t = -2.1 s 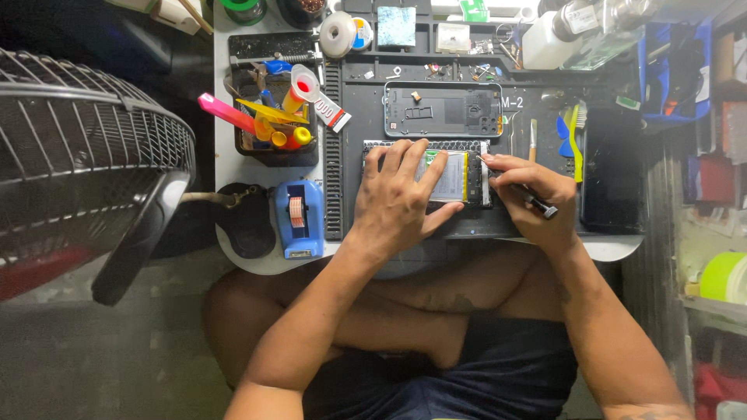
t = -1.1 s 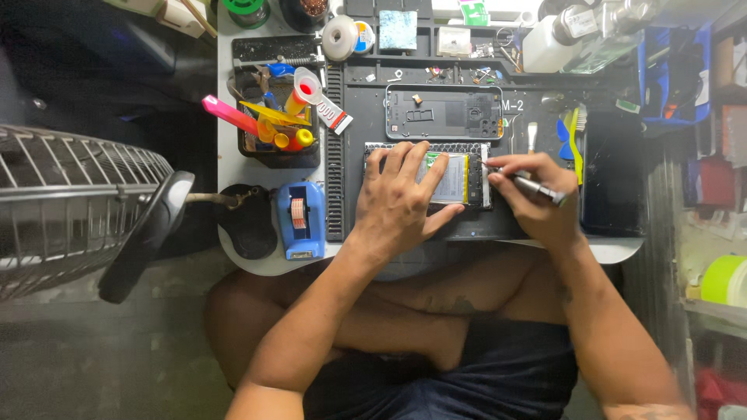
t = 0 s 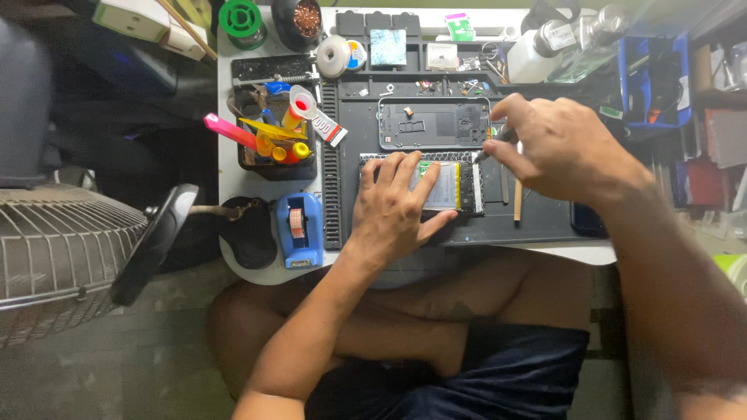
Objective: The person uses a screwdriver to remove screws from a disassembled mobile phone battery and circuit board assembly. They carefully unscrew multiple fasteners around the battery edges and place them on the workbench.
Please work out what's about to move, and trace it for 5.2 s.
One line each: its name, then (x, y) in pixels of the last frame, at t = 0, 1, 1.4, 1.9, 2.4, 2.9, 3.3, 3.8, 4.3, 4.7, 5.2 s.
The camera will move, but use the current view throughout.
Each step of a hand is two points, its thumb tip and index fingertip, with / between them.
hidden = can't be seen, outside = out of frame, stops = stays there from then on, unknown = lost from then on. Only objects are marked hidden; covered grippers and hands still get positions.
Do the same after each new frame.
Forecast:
silver and black precision screwdriver: (502, 139) (499, 142) (489, 154) (488, 153) (485, 156) (495, 142) (513, 125) (472, 125) (455, 126) (440, 111) (426, 110)
right hand: (487, 138)/(511, 129) (487, 149)/(510, 131) (484, 155)/(508, 140) (488, 150)/(508, 141) (486, 154)/(503, 142) (486, 159)/(496, 133) (492, 144)/(500, 133) (458, 139)/(457, 126) (448, 141)/(438, 132) (419, 129)/(409, 122) (409, 127)/(402, 120)

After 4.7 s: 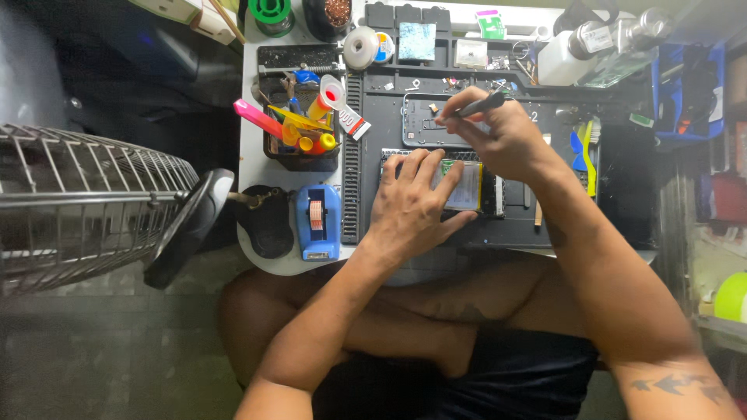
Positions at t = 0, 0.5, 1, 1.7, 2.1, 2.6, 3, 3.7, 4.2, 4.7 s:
silver and black precision screwdriver: (472, 108) (456, 107) (464, 99) (509, 151) (514, 151) (506, 156) (499, 163) (565, 175) (550, 175) (541, 177)
left hand: (467, 214)/(460, 165) (468, 213)/(461, 166) (471, 214)/(459, 166) (454, 177)/(446, 172) (452, 176)/(452, 172) (445, 183)/(445, 183) (441, 184)/(446, 183) (472, 209)/(461, 168) stops
right hand: (448, 125)/(438, 117) (437, 123)/(430, 116) (443, 115)/(439, 110) (472, 162)/(467, 155) (481, 164)/(473, 160) (472, 167)/(467, 160) (469, 175)/(463, 169) (532, 174)/(535, 170) (523, 175)/(527, 172) (512, 175)/(517, 172)

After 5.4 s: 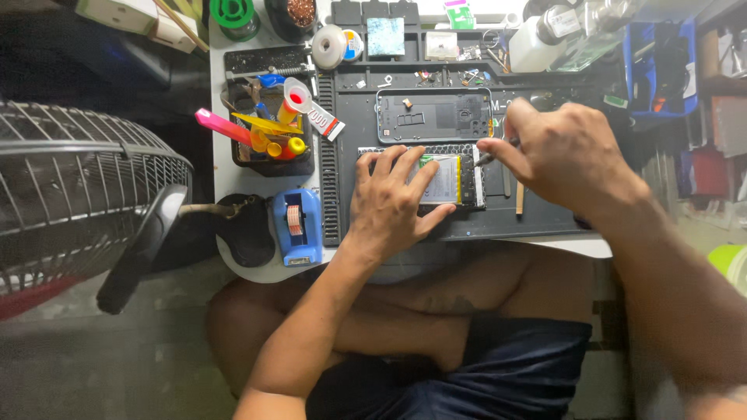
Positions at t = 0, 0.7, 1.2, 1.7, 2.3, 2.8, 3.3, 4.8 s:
silver and black precision screwdriver: (495, 153) (497, 149) (499, 148) (491, 154) (489, 155) (490, 152) (490, 154) (460, 123)
right hand: (484, 150)/(513, 133) (483, 161)/(499, 137) (490, 157)/(508, 148) (483, 160)/(500, 140) (485, 155)/(505, 136) (483, 160)/(504, 138) (484, 159)/(509, 145) (426, 141)/(418, 130)

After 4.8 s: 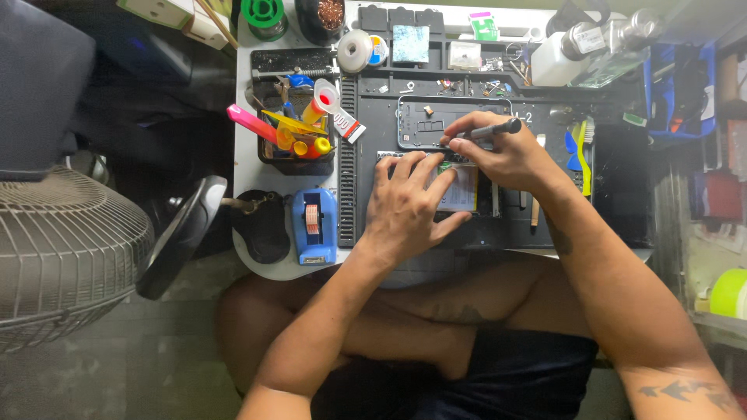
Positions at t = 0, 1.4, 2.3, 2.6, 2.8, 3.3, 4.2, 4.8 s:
silver and black precision screwdriver: (484, 132) (549, 170) (543, 179) stops
left hand: (465, 214)/(455, 172) (467, 212)/(456, 170) (467, 211)/(458, 169) (467, 212)/(456, 168) (466, 211)/(457, 169) (466, 211)/(457, 169) (463, 214)/(478, 183) (462, 217)/(483, 181)
right hand: (450, 148)/(442, 137) (506, 173)/(512, 166) (504, 178)/(524, 176) stops

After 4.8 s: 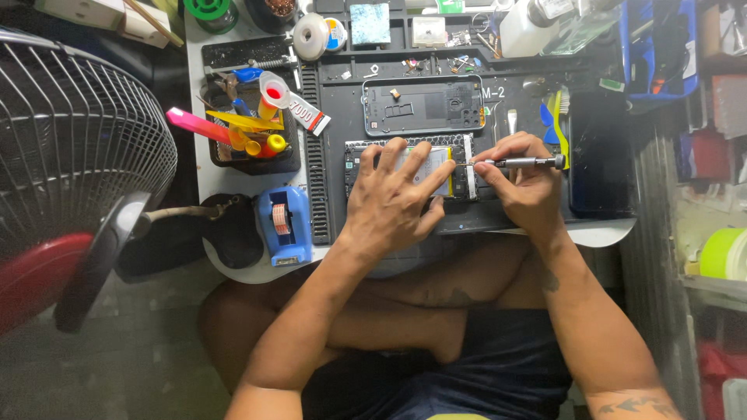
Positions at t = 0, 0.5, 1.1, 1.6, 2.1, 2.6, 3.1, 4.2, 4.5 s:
silver and black precision screwdriver: (514, 162) (513, 162) (511, 162) (496, 149) (492, 152) (465, 160) (468, 159) (474, 148) (472, 143)
left hand: (435, 203)/(453, 164) (436, 203)/(452, 164) (435, 200)/(447, 164) (435, 204)/(464, 177) (436, 203)/(459, 172) (440, 206)/(458, 169) (437, 201)/(447, 178) (428, 203)/(416, 160) (426, 202)/(413, 148)
right hand: (475, 163)/(496, 161) (473, 164)/(495, 161) (472, 164)/(493, 164) (460, 163)/(476, 157) (462, 171)/(470, 149) (479, 154)/(486, 163) (478, 157)/(489, 156) (472, 148)/(473, 129) (467, 144)/(468, 126)

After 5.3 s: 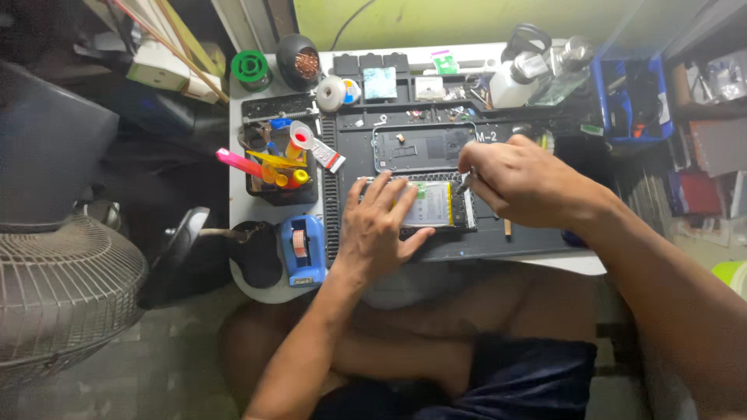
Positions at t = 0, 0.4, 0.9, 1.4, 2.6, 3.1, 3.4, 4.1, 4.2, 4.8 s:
silver and black precision screwdriver: (467, 180) (467, 190) (473, 186) (475, 188) (484, 186) (439, 156) (428, 163) (424, 161) (429, 159) (513, 205)
left hand: (429, 231)/(416, 188) (422, 235)/(401, 184) stops
right hand: (464, 174)/(472, 174) (467, 186)/(479, 178) (471, 191)/(482, 177) (472, 190)/(484, 181) (460, 200)/(458, 196) (411, 164)/(404, 157) (402, 170)/(398, 162) (399, 168)/(395, 161) (403, 167)/(398, 160) (482, 201)/(480, 196)

